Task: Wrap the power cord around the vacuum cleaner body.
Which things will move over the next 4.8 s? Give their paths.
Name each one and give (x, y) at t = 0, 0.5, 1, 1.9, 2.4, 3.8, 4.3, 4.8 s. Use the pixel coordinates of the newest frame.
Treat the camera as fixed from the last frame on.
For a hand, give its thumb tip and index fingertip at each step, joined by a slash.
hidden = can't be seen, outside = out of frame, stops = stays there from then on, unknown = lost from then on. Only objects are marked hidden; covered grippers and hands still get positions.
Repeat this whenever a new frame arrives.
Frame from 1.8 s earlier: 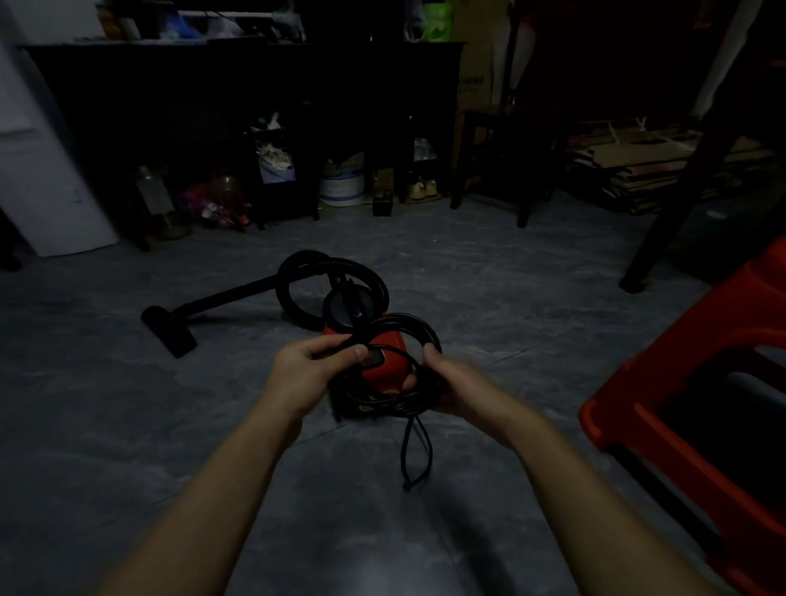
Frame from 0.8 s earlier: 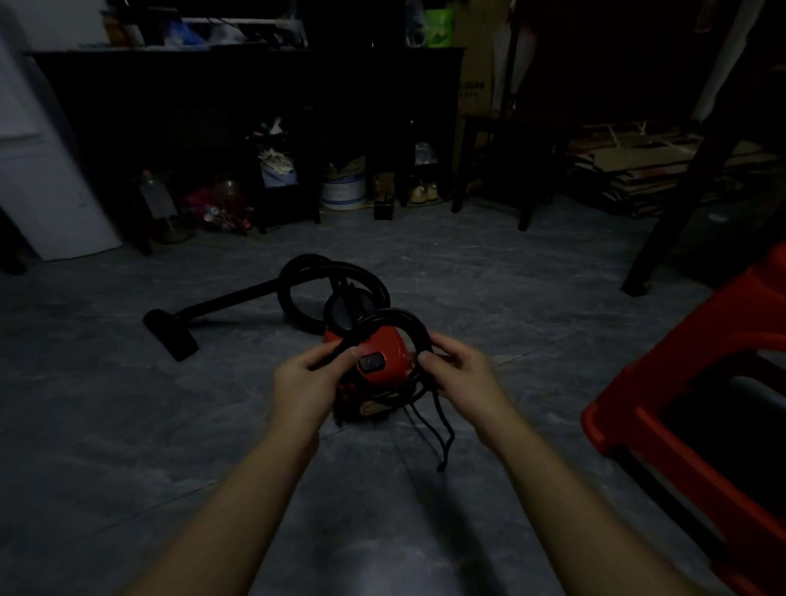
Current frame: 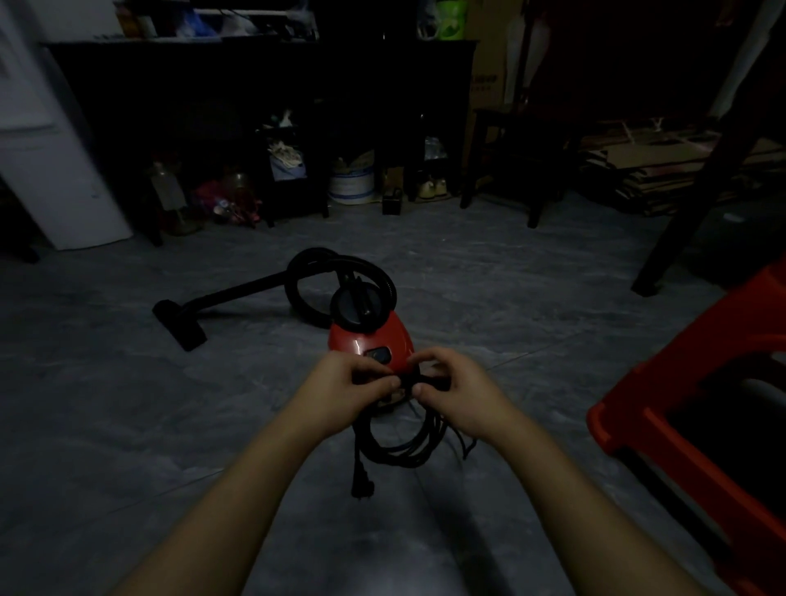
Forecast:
black power cord with plug: (398, 420) (388, 367) (393, 358) (420, 374) (406, 432) (360, 370) (372, 368) (382, 379)
left hand: (396, 382)/(400, 377) (358, 330)/(362, 325) (355, 327)/(355, 320) (386, 359)/(384, 360) (406, 406)/(410, 394) (341, 348)/(339, 333) (346, 350)/(344, 342) (361, 358)/(367, 348)
right hand: (413, 386)/(407, 361) (438, 374)/(427, 365) (437, 356)/(426, 349) (451, 357)/(437, 357) (418, 392)/(408, 388) (423, 366)/(442, 342) (418, 356)/(411, 363) (414, 355)/(398, 336)

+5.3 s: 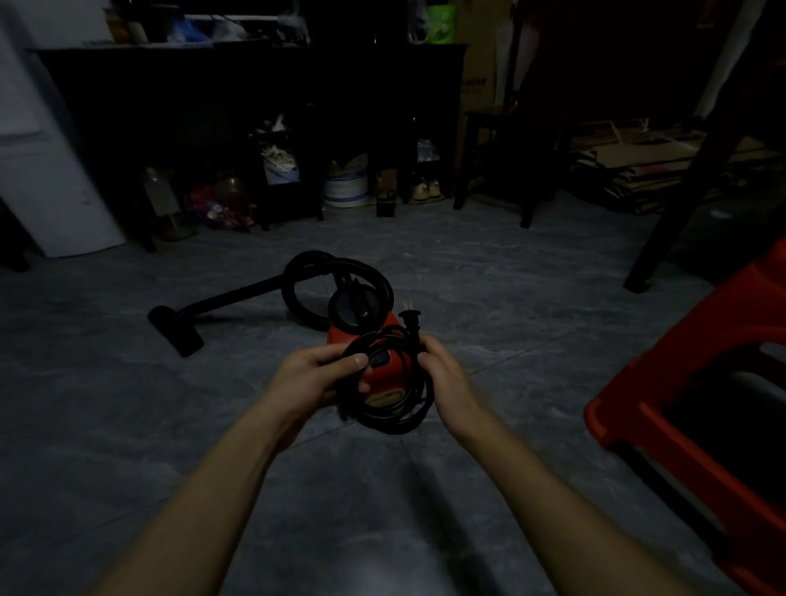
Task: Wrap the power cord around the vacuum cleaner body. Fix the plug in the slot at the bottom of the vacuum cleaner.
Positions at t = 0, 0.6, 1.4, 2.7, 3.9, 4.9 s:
black power cord with plug: (387, 380) (386, 379) (385, 441) (396, 389) (417, 358) (397, 370)
left hand: (364, 359)/(371, 351) (368, 360)/(368, 346) (395, 409)/(392, 379) (371, 378)/(370, 365) (390, 360)/(394, 349) (381, 360)/(383, 351)
right hand: (417, 354)/(391, 342) (415, 359)/(406, 342) (390, 405)/(382, 393) (417, 384)/(410, 359) (431, 348)/(423, 339) (399, 356)/(395, 354)

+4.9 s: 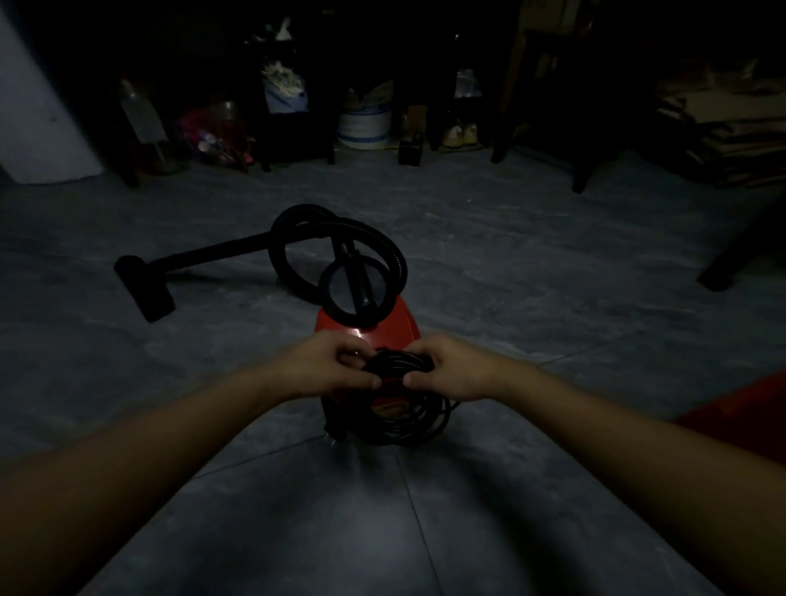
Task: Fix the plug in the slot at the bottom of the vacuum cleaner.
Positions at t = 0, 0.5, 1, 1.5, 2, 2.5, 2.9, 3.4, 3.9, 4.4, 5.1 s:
black power cord with plug: (400, 396) (395, 420) (393, 420) (409, 428) (409, 404) (399, 409) (393, 407) (389, 407) (386, 408) (384, 407) (389, 411)
left hand: (378, 381)/(383, 365) (368, 412)/(371, 407) (369, 406)/(370, 404) (383, 419)/(383, 417) (388, 394)/(385, 384) (379, 402)/(380, 378) (372, 401)/(373, 388) (366, 398)/(366, 392) (369, 405)/(360, 418) (364, 404)/(351, 414) (378, 408)/(358, 415)
right hand: (405, 376)/(399, 370) (399, 389)/(397, 382) (406, 393)/(398, 398) (426, 394)/(414, 391) (427, 379)/(415, 369) (419, 388)/(415, 379) (416, 388)/(411, 377) (412, 390)/(413, 382) (410, 390)/(411, 383) (410, 391)/(410, 385) (415, 390)/(412, 390)

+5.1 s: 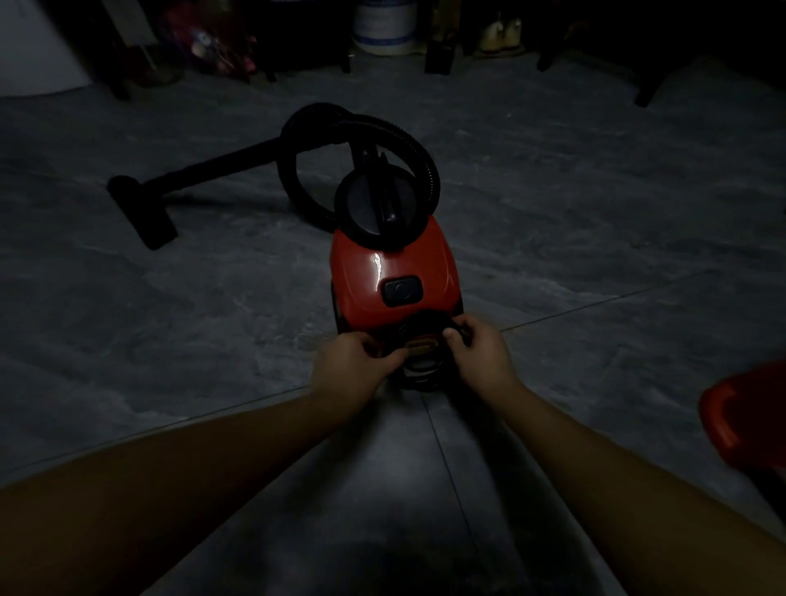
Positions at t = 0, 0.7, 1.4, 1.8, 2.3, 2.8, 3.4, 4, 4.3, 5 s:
black power cord with plug: (419, 351) (416, 346) (400, 347) (394, 347) (394, 350) (392, 352) (392, 361) (394, 360) (395, 357) (397, 353)
left hand: (407, 348)/(383, 355) (391, 342)/(377, 358) (373, 345)/(369, 352) (376, 345)/(363, 363) (378, 352)/(365, 362) (367, 343)/(353, 334) (372, 338)/(364, 345) (381, 330)/(368, 345) (385, 327)/(370, 348) (384, 319)/(370, 343)
right hand: (449, 330)/(445, 329) (446, 330)/(445, 324) (433, 331)/(435, 323) (421, 333)/(428, 328) (418, 331)/(425, 329) (422, 330)/(425, 322) (405, 323)/(420, 341) (405, 320)/(419, 337) (400, 323)/(418, 334) (406, 318)/(422, 331)

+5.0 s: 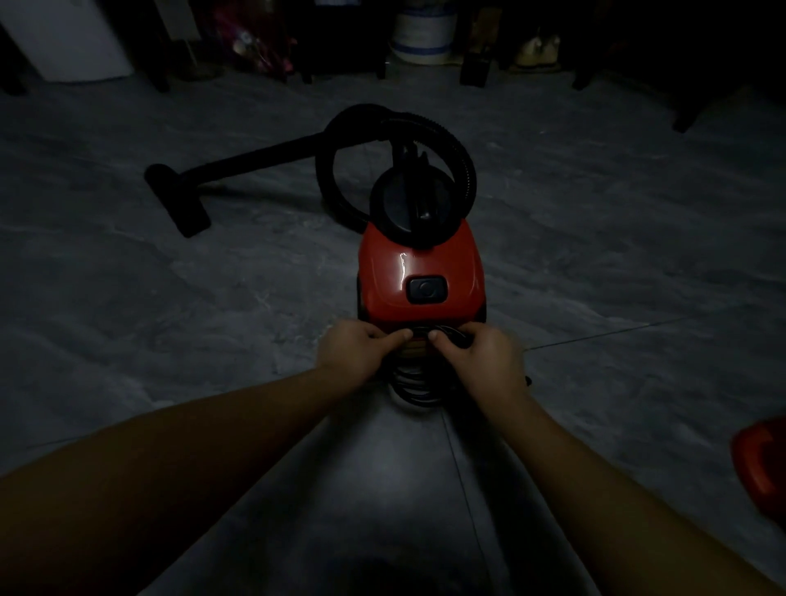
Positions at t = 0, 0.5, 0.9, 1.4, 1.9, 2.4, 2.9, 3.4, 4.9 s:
black power cord with plug: (421, 365) (424, 363) (431, 360) (430, 358) (428, 352) stops
left hand: (410, 329)/(393, 352) (417, 331)/(392, 353) (415, 337)/(395, 356) (411, 336)/(398, 353) (402, 331)/(392, 346) (404, 332)/(393, 345) (407, 346)/(392, 337) (395, 334)/(394, 343) (404, 332)/(387, 346)
right hand: (434, 330)/(448, 344) (443, 329)/(448, 336) (455, 329)/(457, 332) (453, 327)/(458, 340) (451, 323)/(460, 340) (458, 336)/(457, 329) (458, 332)/(471, 328) (456, 326)/(460, 328) (452, 329)/(456, 330)

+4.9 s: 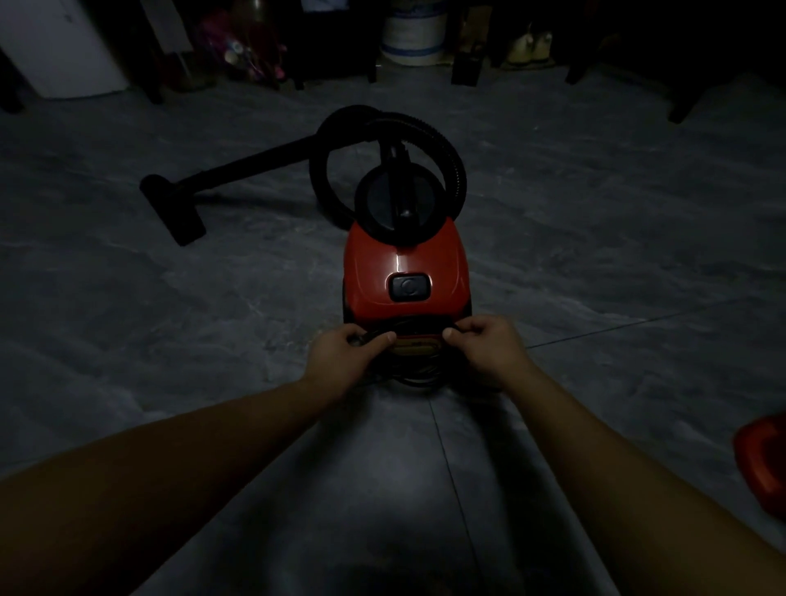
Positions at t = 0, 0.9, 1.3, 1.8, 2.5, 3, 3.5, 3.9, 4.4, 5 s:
left hand: (391, 336)/(375, 350) (400, 319)/(376, 344) (410, 322)/(380, 343) (414, 322)/(382, 340) (403, 325)/(380, 337) (400, 323)/(378, 335) stops
right hand: (441, 331)/(445, 332) (433, 310)/(438, 341) (430, 315)/(437, 331) (428, 316)/(439, 334) (430, 310)/(440, 325) (428, 312)/(438, 325) (442, 319)/(442, 322) (435, 314)/(440, 322) (446, 322)/(445, 321) (444, 310)/(443, 322)

